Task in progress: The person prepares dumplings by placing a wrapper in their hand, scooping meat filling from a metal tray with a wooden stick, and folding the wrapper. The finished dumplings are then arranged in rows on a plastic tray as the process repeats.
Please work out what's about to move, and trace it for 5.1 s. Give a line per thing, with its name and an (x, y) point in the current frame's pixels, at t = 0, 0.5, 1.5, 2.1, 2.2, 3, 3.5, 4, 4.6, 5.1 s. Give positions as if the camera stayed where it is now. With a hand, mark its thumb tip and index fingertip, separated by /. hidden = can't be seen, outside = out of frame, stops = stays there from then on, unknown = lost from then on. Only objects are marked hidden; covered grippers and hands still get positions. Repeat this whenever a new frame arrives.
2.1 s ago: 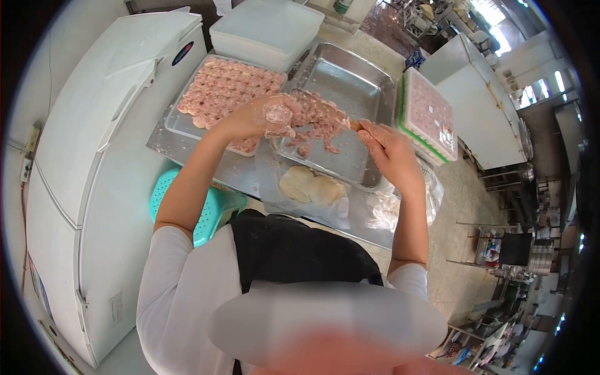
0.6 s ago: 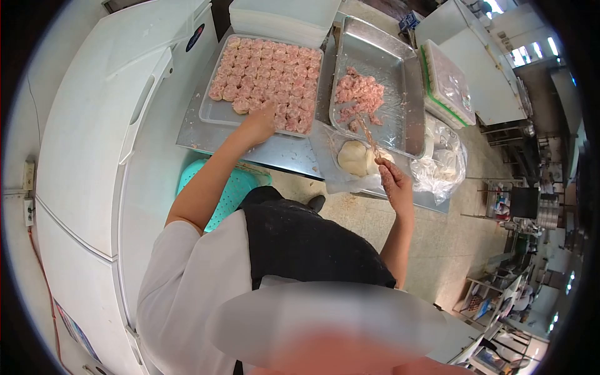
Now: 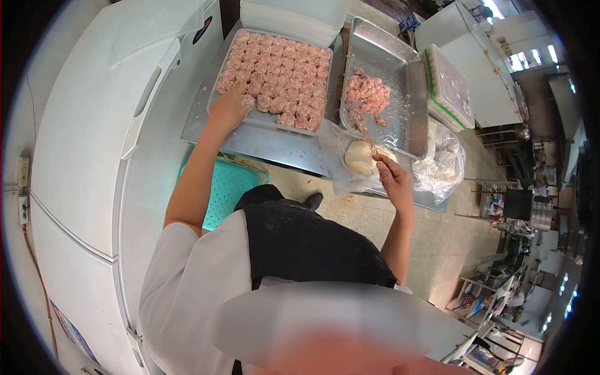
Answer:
wooden filling stick: (367, 138) (372, 138) (387, 127) (394, 108) (373, 126) (383, 131) (372, 130) (397, 127) (387, 110) (410, 114)
round dumpling wrapper: hidden hidden hidden hidden hidden hidden hidden hidden (383, 142) (367, 96)
left hand: (249, 107)/(243, 85) (261, 113)/(262, 91) (254, 111)/(254, 87) (371, 166)/(376, 157) (369, 165)/(374, 156) (389, 146)/(387, 148) (387, 158)/(387, 154) (387, 158)/(386, 155) (382, 133)/(381, 128) (357, 86)/(357, 78)
right hand: (379, 165)/(377, 157) (384, 165)/(380, 157) (400, 150)/(397, 150) (404, 116)/(404, 118) (388, 134)/(387, 135) (400, 135)/(399, 136) (387, 134)/(385, 138) (404, 139)/(396, 143) (397, 117)/(396, 117) (419, 122)/(410, 129)

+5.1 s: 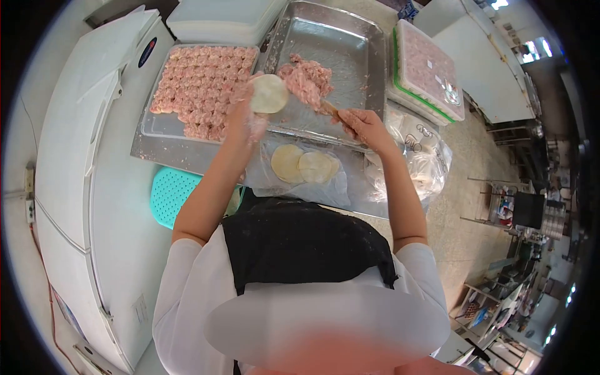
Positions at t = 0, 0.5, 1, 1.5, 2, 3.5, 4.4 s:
wooden filling stick: (327, 107) (317, 99) (361, 87) (343, 86) (336, 109) (285, 132) hidden
round dumpling wrapper: (269, 94) (288, 80) (298, 74) (295, 84) (296, 105) (173, 119) hidden
left hand: (250, 86)/(257, 76) (255, 62)/(287, 62) (308, 83)/(299, 56) (309, 95)/(304, 83) (306, 126)/(303, 111) (170, 128)/(171, 106) (312, 164)/(320, 155)
right hand: (339, 116)/(332, 127) (349, 118)/(345, 107) (384, 99)/(374, 88) (366, 99)/(359, 89) (362, 126)/(354, 114) (299, 167)/(296, 167) (360, 126)/(362, 128)

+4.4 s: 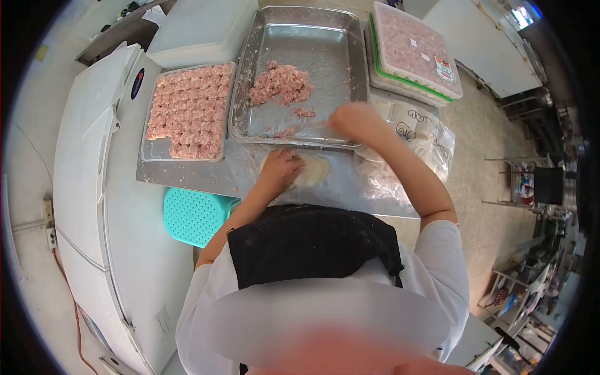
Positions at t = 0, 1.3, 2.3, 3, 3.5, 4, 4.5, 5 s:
wooden filling stick: hidden (298, 137) (278, 132) (280, 109) (306, 88) (296, 87) (300, 98) (267, 110)
round dumpling wrapper: hidden (222, 130) (208, 121) (248, 101) (246, 88) (252, 98) (246, 101) (220, 113)
left hand: (298, 169)/(304, 159) (216, 128)/(219, 119) (197, 120)/(203, 115) (211, 96)/(245, 82) (254, 89)/(249, 74) (263, 106)/(254, 91) (267, 107)/(255, 77) (234, 124)/(225, 107)
right hand: (338, 123)/(342, 124) (320, 142)/(333, 143) (297, 134)/(300, 139) (316, 118)/(311, 106) (332, 94)/(324, 95) (321, 96)/(312, 86) (327, 107)/(320, 98) (296, 119)/(292, 107)

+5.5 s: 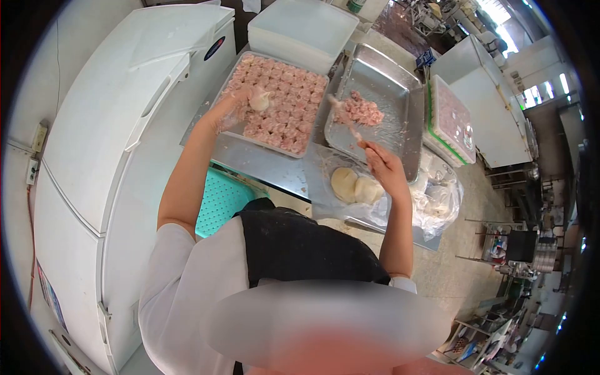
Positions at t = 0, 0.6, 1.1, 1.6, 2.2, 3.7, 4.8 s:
wooden filling stick: (352, 129) (364, 147) (376, 135) (363, 134) (370, 148) (386, 155) (384, 155)
round dumpling wrapper: (260, 100) (243, 117) hidden hidden hidden hidden hidden
creased dumpling wrapper: hidden hidden hidden hidden hidden (355, 183) (356, 170)
left hand: (246, 81)/(260, 86) (243, 126)/(239, 101) (243, 122)/(247, 98) (355, 190)/(360, 182) (369, 190)/(372, 182) (338, 185)/(352, 176) (352, 179)/(359, 170)
right hand: (368, 151)/(361, 144) (370, 176)/(365, 171) (390, 151)/(389, 147) (374, 139)/(372, 142) (381, 151)/(382, 153) (393, 162)/(382, 169) (390, 164)/(380, 169)

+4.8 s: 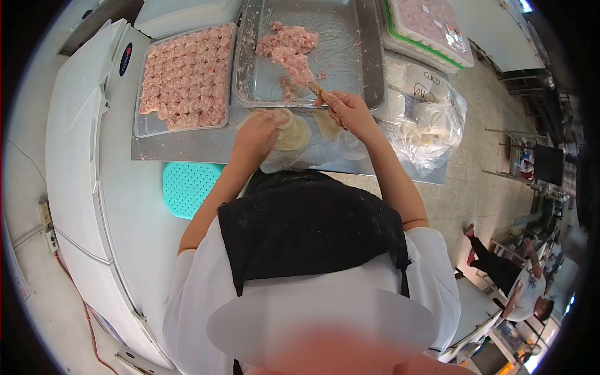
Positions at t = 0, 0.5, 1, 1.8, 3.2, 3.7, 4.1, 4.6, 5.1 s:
wooden filling stick: (313, 86) (314, 86) (314, 87) (313, 70) (307, 71) (331, 47) (328, 54) (324, 42) (307, 42)
round dumpling wrapper: (327, 125) (327, 125) (306, 108) (258, 75) (263, 72) (272, 50) (279, 45) (270, 35) (251, 47)
creased dumpling wrapper: (280, 119) (270, 126) (250, 120) stops
left hand: (277, 132)/(281, 119) (274, 133)/(272, 115) (333, 138)/(338, 126) (243, 77)/(259, 69) (221, 63)/(258, 48) (245, 39)/(262, 33) (291, 62)/(289, 36) (289, 41)/(272, 6) (273, 59)/(268, 48)
right hand: (325, 95)/(317, 106) (326, 95)/(317, 106) (324, 95)/(318, 107) (325, 76)/(312, 86) (340, 94)/(333, 81) (352, 64)/(343, 59) (358, 61)/(345, 61) (358, 57)/(347, 69) (329, 61)/(320, 50)

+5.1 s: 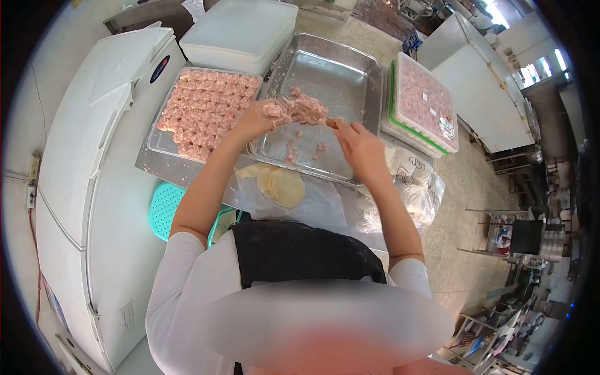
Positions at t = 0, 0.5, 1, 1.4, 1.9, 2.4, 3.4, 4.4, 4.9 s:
wooden filling stick: (320, 119) (335, 131) (332, 134) (326, 141) (310, 146) (324, 138) (263, 155) (295, 152) (340, 125)
round dumpling wrapper: (276, 112) (285, 113) (291, 122) (300, 128) (281, 130) (240, 124) (159, 138) (169, 136) hidden
left hand: (289, 125)/(287, 114) (297, 128)/(302, 98) (300, 134)/(297, 119) (309, 144)/(312, 124) (292, 146)/(294, 127) (251, 142)/(259, 118) (163, 145)/(162, 126) (166, 144)/(170, 122) (233, 155)/(238, 140)
right hand: (332, 140)/(328, 128) (352, 147)/(348, 139) (346, 145)/(343, 139) (352, 153)/(346, 143) (336, 158)/(331, 148) (337, 160)/(340, 155) (269, 182)/(269, 173) (305, 177)/(301, 173) (354, 128)/(361, 132)

